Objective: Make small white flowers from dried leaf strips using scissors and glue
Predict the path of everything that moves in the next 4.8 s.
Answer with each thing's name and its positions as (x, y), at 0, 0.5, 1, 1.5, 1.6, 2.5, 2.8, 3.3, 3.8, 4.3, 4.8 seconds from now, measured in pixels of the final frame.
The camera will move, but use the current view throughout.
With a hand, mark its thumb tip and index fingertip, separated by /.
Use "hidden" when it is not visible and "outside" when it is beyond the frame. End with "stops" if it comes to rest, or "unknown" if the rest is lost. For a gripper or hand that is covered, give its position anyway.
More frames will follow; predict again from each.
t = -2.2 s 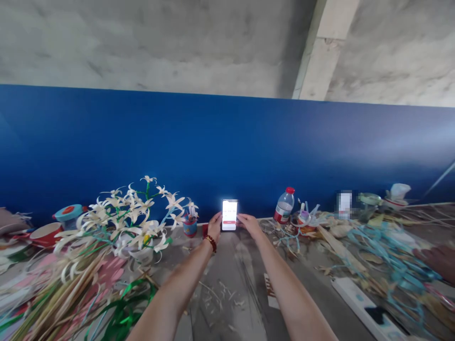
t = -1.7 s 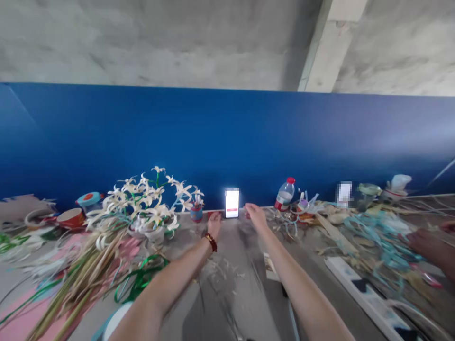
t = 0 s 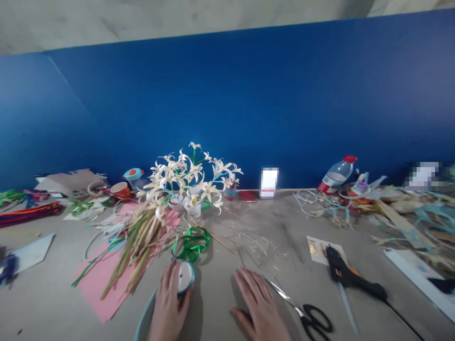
thin wooden stick: (223, 244) (223, 244) (223, 244) (214, 241) (217, 244) (307, 243) (314, 251) stops
black hot glue gun: (347, 274) (347, 274) (347, 274) (347, 274) (347, 274) (347, 274) (343, 271) (327, 249) (332, 250) stops
black-handled scissors: (300, 311) (300, 311) (300, 311) (300, 311) (300, 311) (300, 311) (300, 311) (300, 311) (300, 311) (297, 307) (325, 317)
right hand: (238, 306)/(236, 274) (253, 293)/(246, 272) (255, 278)/(246, 272) (231, 257)/(226, 256) (235, 262)/(229, 259) (314, 263)/(309, 263) (340, 279)/(349, 267) (331, 260)/(333, 251) (296, 253)/(295, 244) (304, 296)/(295, 281) (322, 317)/(307, 299)

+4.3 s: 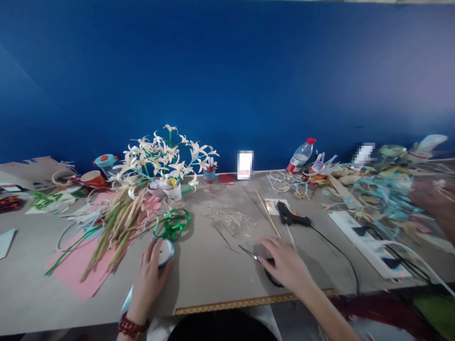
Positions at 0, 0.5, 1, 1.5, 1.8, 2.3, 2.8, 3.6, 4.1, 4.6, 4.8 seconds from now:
black-handled scissors: (259, 259) (274, 259) (290, 246) (301, 257) stops
bunch of thin dried leaf scraps: (232, 221) (232, 221) (232, 221) (232, 221) (232, 221) (229, 222) (216, 224) (212, 222) (211, 224) stops
left hand: (170, 257)/(163, 238) (171, 256)/(164, 238) (172, 256)/(165, 239) (184, 260)/(181, 242) (179, 264)/(176, 246) (185, 264)/(183, 247) (192, 271)/(193, 252) (191, 269)/(191, 252) (190, 258)/(189, 240) stops
right hand: (266, 252)/(260, 242) (278, 264)/(268, 253) (291, 255)/(283, 244) (234, 263)/(244, 233) (254, 252)/(268, 229) (232, 237)/(240, 215) (212, 215)/(219, 198) (208, 203)/(210, 189) (194, 207)/(192, 196) unknown

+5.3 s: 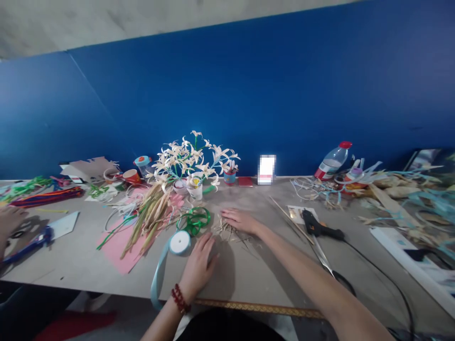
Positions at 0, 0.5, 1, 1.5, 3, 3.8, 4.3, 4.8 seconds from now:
bunch of thin dried leaf scraps: (227, 229) (239, 236) (233, 236) (236, 235) (234, 235) (234, 234) (231, 234) (222, 236)
left hand: (215, 251)/(218, 236) (231, 262)/(236, 242) (226, 255)/(228, 246) (234, 240)/(237, 235) (228, 230)/(228, 233) (233, 227)/(231, 221) (232, 219)/(228, 222) (213, 220)/(210, 220)
right hand: (224, 219)/(218, 215) (247, 248)/(245, 237) (241, 242)/(240, 234) (247, 239)/(244, 239) (248, 232)/(244, 228) (243, 225)/(242, 218) (231, 220)/(231, 216) (226, 231)/(225, 224)

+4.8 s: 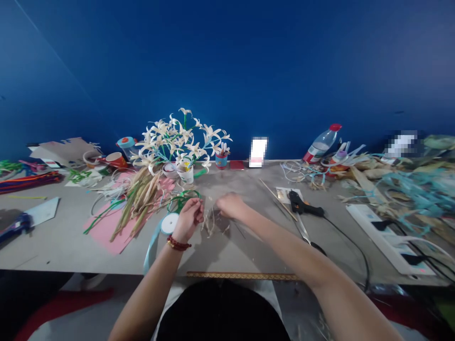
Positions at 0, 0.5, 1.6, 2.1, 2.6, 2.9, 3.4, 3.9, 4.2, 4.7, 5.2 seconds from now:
bunch of thin dried leaf scraps: (212, 217) (217, 214) (218, 219) (209, 221) (218, 218) (221, 217) (221, 219) (215, 226) stops
left hand: (203, 202)/(201, 202) (219, 202)/(216, 205) (217, 203)/(219, 206) (200, 200)/(199, 206) (208, 210)/(206, 213) (222, 208)/(220, 210) (212, 205)/(208, 208) (186, 209)/(189, 213) (198, 214)/(196, 217) (197, 211)/(201, 216) (208, 233)/(208, 230)
right hand: (217, 212)/(216, 206) (224, 209)/(224, 206) (225, 209)/(226, 211) (210, 215)/(209, 215) (226, 212)/(226, 212) (225, 214)/(225, 215) (232, 209)/(231, 211) (202, 222)/(200, 216) (211, 217)/(211, 213) (217, 220)/(214, 218) (220, 219)/(220, 220)

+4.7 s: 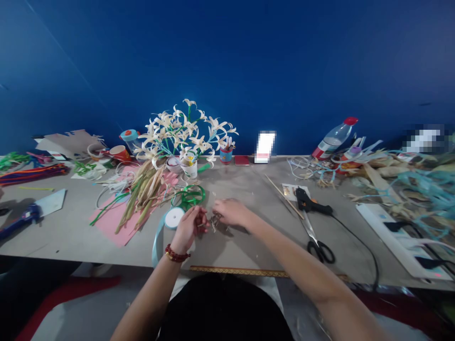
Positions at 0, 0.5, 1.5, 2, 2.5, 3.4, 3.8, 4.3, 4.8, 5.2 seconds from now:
bunch of thin dried leaf scraps: (217, 220) (220, 220) (228, 217) (229, 214) (229, 213) (229, 213) (229, 214) (230, 218) (233, 211) (233, 211)
left hand: (201, 206)/(205, 212) (212, 228)/(212, 225) (230, 210)/(226, 213) (220, 199)/(217, 206) (209, 214)/(208, 216) (220, 211)/(220, 215) (230, 210)/(226, 215) (233, 208)/(229, 214) (221, 204)/(217, 211) (215, 205)/(216, 205)
right hand: (221, 216)/(218, 214) (225, 216)/(224, 216) (229, 217)/(232, 215) (239, 215)/(236, 216) unknown

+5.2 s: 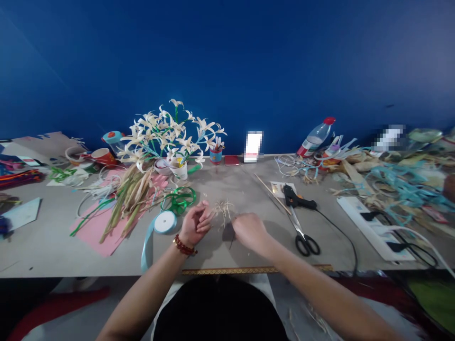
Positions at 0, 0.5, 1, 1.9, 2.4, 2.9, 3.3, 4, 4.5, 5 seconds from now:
bunch of thin dried leaf scraps: (223, 210) (223, 210) (223, 212) (218, 220) (215, 216) (223, 213) (208, 225) (204, 229) hidden hidden
left hand: (205, 207)/(207, 206) (206, 204)/(206, 212) (212, 212)/(211, 213) (190, 198)/(192, 209) (202, 207)/(200, 212) unknown
right hand: (240, 229)/(239, 232) (232, 234)/(231, 240) (234, 227)/(231, 227) (209, 214)/(209, 210) (215, 213)/(214, 212) (228, 206)/(228, 191) (207, 238)/(206, 206) (225, 223)/(227, 197) (143, 340)/(129, 310) (146, 333)/(136, 296)

